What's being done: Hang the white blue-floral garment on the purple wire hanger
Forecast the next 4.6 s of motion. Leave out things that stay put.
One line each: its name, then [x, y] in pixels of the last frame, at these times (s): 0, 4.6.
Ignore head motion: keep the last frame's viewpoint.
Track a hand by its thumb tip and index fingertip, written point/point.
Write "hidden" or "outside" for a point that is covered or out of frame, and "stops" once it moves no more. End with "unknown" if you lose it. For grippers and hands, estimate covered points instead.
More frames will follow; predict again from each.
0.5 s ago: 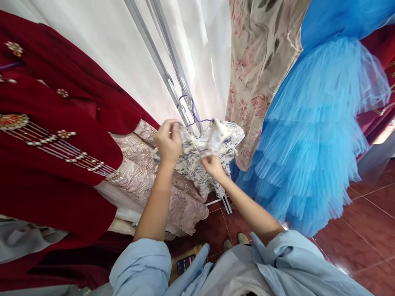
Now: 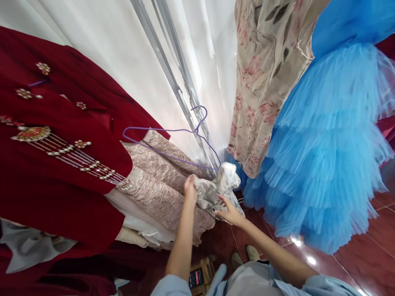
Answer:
white blue-floral garment: [217, 191] [208, 181]
right hand: [215, 210]/[216, 202] [221, 204]/[224, 207]

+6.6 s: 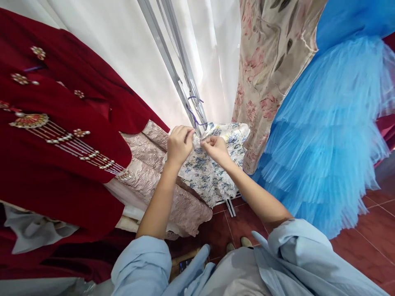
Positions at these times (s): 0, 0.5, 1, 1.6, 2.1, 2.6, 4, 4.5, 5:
white blue-floral garment: [210, 164] [213, 168] [231, 217] [236, 193] [217, 186] [203, 164] [208, 180] [206, 179] [208, 167]
left hand: [192, 131]/[193, 133] [192, 169]/[199, 173] [229, 201]/[225, 190] [215, 210]/[217, 206] [196, 208]/[197, 205] [155, 131]/[144, 120] unknown
right hand: [201, 145]/[205, 149] [215, 206]/[217, 203] [229, 204]/[230, 207] [242, 156]/[245, 159] [217, 132]/[221, 138] [225, 126]/[235, 130] [221, 207]/[216, 203] [227, 200]/[226, 199] [211, 209]/[213, 208]

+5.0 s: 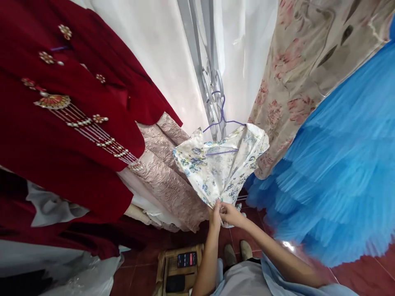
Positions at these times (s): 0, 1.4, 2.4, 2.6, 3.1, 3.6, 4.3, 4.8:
white blue-floral garment: [219, 166] [227, 163] [227, 167] [228, 166] [224, 163] [222, 179] [260, 217] [260, 216]
purple wire hanger: [222, 127] [222, 127] [222, 127] [222, 127] [226, 119] [233, 133] stops
left hand: [216, 199]/[216, 196] [232, 208]/[233, 212] [219, 139]/[223, 134] [220, 137]/[225, 137] [213, 127]/[212, 130] unknown
right hand: [218, 210]/[220, 209] [227, 181]/[233, 191] [225, 133]/[230, 141] [222, 139]/[228, 145] [219, 145]/[223, 151] [226, 195]/[226, 193] [253, 192]/[253, 200] [255, 184]/[267, 198]

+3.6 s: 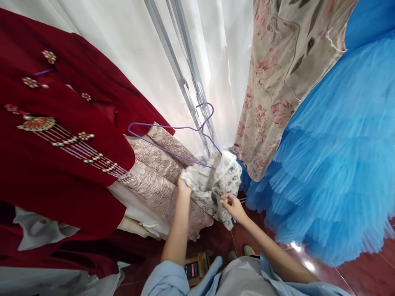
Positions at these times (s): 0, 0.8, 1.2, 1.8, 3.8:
white blue-floral garment: [216, 185] [251, 223] [252, 222] [255, 214] [226, 171]
right hand: [220, 202]/[221, 199] [242, 198]/[244, 206] [243, 190]/[257, 204] [310, 188]/[286, 181] [265, 132]/[263, 139]

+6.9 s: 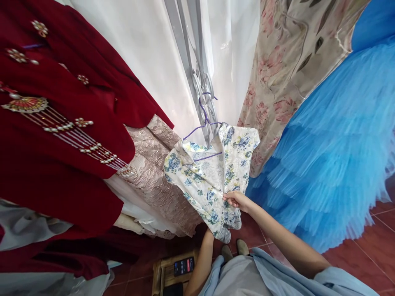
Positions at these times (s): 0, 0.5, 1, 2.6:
white blue-floral garment: [215, 177] [213, 176] [214, 176] [233, 178]
right hand: [223, 196]/[224, 201] [204, 143]/[208, 150] [206, 131]/[208, 138] [215, 197]/[215, 182]

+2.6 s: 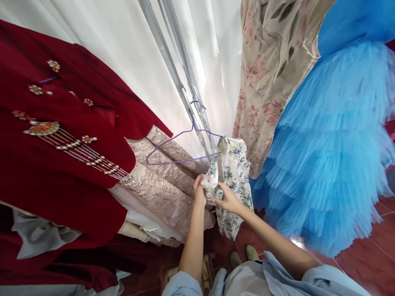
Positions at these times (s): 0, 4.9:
white blue-floral garment: [230, 181] [214, 176]
right hand: [214, 200]/[213, 185] [226, 203]/[229, 205]

